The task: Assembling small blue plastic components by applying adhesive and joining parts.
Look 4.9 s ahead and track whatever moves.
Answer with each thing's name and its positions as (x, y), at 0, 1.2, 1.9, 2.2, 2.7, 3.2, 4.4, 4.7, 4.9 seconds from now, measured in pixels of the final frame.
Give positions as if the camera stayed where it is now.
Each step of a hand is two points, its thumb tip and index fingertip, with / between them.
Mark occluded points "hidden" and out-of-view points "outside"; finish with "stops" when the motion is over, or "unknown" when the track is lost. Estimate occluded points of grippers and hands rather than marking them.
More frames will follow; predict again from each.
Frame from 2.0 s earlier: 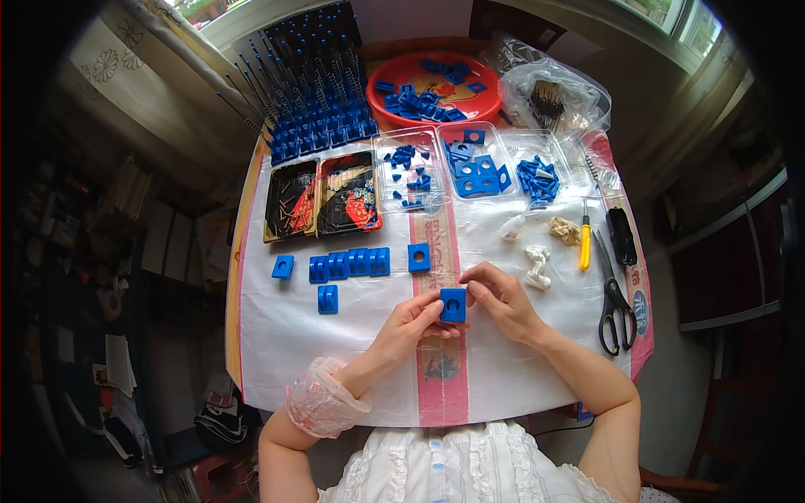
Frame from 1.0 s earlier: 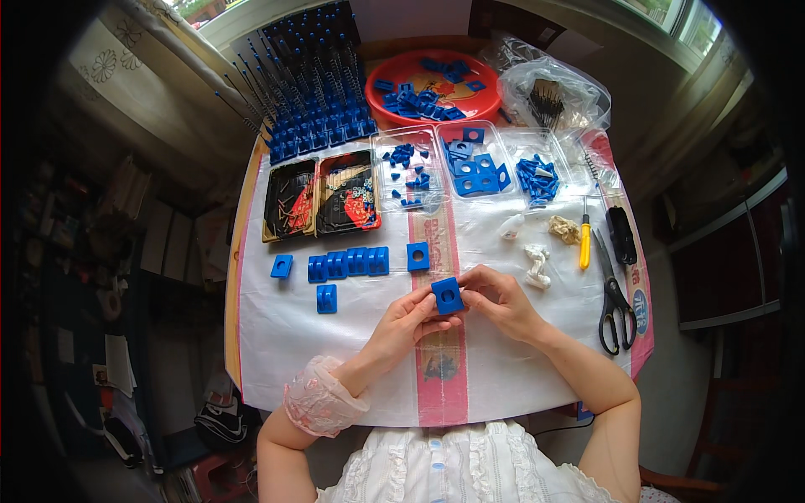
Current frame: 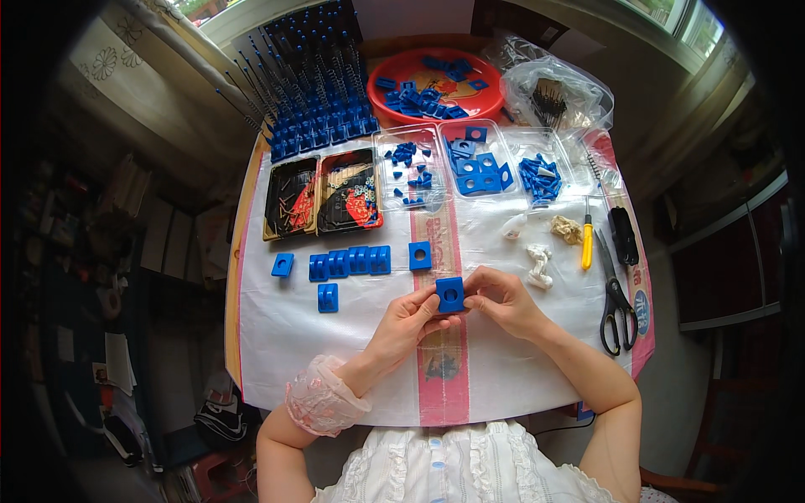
assembled blue plastic block with hole: (450, 296) (439, 297) (258, 274) stops
flat blue plate with round hole: (420, 254) (420, 254) (420, 254) (420, 254) (420, 254) (420, 254) (459, 290) (470, 290) (480, 287)
curved ribbed blue plastic piece: (328, 297) (328, 297) (328, 297) (328, 297) (328, 297) (343, 297) (380, 293) stops
left hand: (436, 295)/(455, 290) (432, 299)/(448, 290) (256, 271)/(252, 272) (255, 264)/(259, 268) (244, 275)/(244, 271) (350, 299)/(335, 291) (455, 308)/(456, 274) (467, 308)/(467, 271) (458, 292)/(466, 282)
right hand: (468, 301)/(461, 291) (481, 281)/(475, 299) (479, 283)/(473, 301) (478, 285)/(473, 302) (476, 283)/(471, 302) (476, 285)/(470, 302) (477, 279)/(470, 285) (482, 272)/(477, 277) (487, 268)/(482, 274)

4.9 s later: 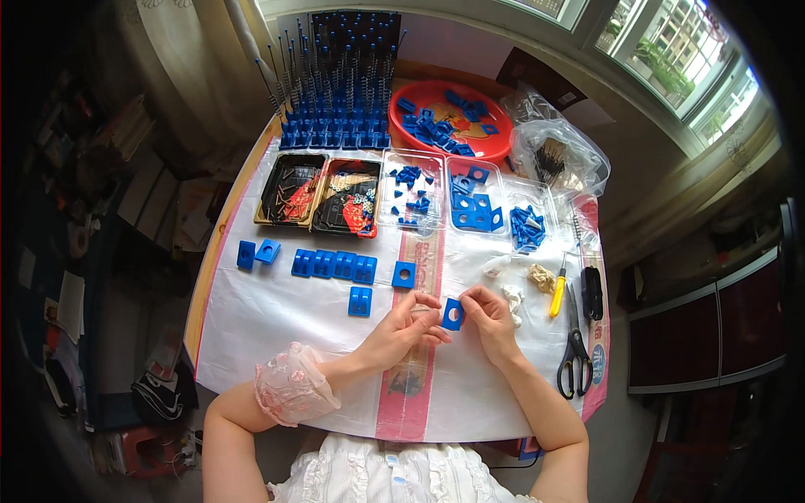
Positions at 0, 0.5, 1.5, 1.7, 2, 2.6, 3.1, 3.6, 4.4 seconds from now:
small white glue bottle: (496, 267) (496, 267) (504, 270) (505, 268) (543, 259) (543, 276) (527, 292) (529, 296) (535, 302)
right hand: (465, 298)/(459, 303) (460, 306)/(456, 307) (496, 276)/(510, 263) (498, 272)/(510, 262) (541, 260)/(542, 253) (559, 278)/(544, 272) (536, 282)/(535, 290) (529, 287)/(536, 294) (530, 296)/(541, 306)

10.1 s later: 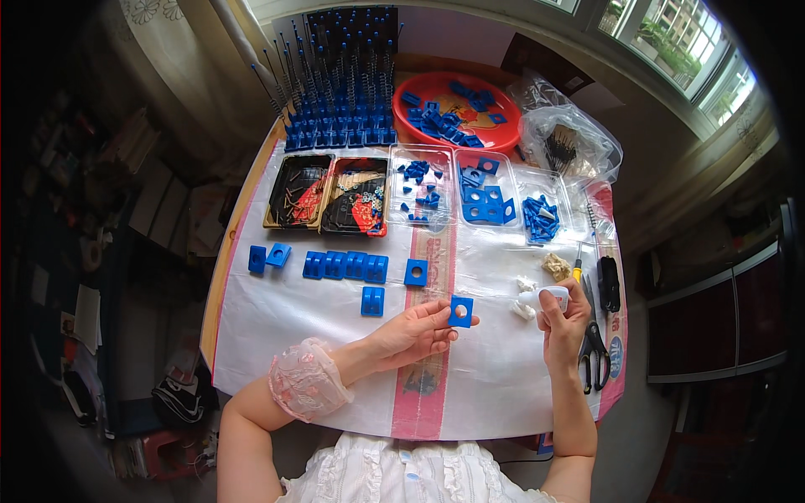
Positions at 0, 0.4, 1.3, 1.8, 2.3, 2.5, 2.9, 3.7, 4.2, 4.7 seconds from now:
flat blue plate with round hole: (462, 312) (459, 308) (454, 300) (450, 294) stops
left hand: (449, 307)/(464, 308) (447, 305)/(462, 305) (441, 297)/(456, 299) (437, 292)/(451, 293) (433, 290)/(445, 289) (434, 293)/(444, 290) stops
right hand: (543, 291)/(554, 299) (553, 286)/(559, 292) (555, 284)/(563, 288) (559, 286)/(568, 295) (551, 290)/(562, 299) (550, 290)/(560, 299) (550, 290)/(560, 300) (549, 291)/(560, 301) (554, 290)/(563, 298) (543, 294)/(553, 302)

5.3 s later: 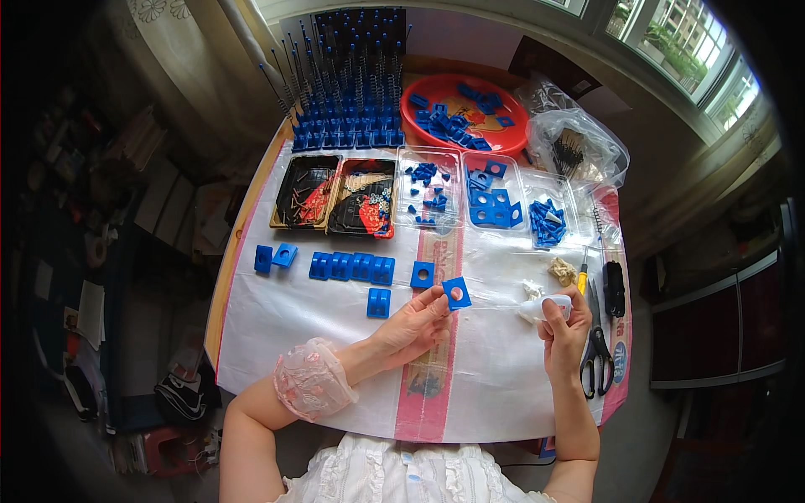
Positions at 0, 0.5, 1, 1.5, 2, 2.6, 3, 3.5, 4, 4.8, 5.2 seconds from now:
small white glue bottle: (551, 307) (551, 307) (552, 308) (567, 291) (571, 276) (566, 274) (531, 256) (522, 259) (521, 261) (527, 265) (527, 265)

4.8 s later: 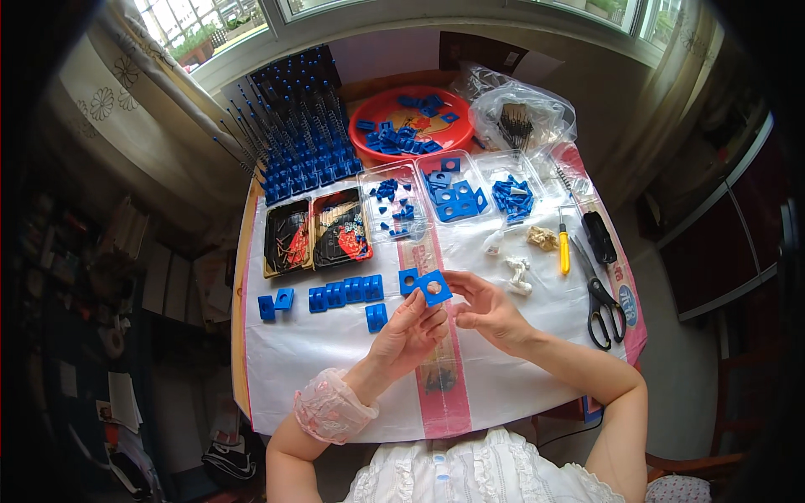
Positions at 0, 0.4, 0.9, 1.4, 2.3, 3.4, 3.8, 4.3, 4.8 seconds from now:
flat blue plate with round hole: (434, 288) (437, 291) (437, 290) (444, 283) (456, 301) (452, 305) (464, 287) (459, 294) (458, 295)
curved ribbed blue plastic piece: (376, 317) (376, 317) (376, 317) (376, 317) (376, 317) (376, 317) (382, 315) (406, 305) (451, 302)
left hand: (418, 290)/(434, 291) (420, 293)/(436, 291) (422, 293)/(436, 292) (428, 300)/(455, 302) (441, 301)/(458, 309) (435, 311)/(466, 322) (396, 316)/(371, 318) (410, 315)/(396, 305) (439, 299)/(457, 302)
right hand: (456, 318)/(444, 276) (438, 314)/(423, 269) (442, 309)/(426, 272) (451, 300)/(440, 266) (474, 290)/(461, 281) (463, 307)/(454, 283) (476, 289)/(466, 270) (474, 300)/(463, 279) (471, 305)/(461, 280)

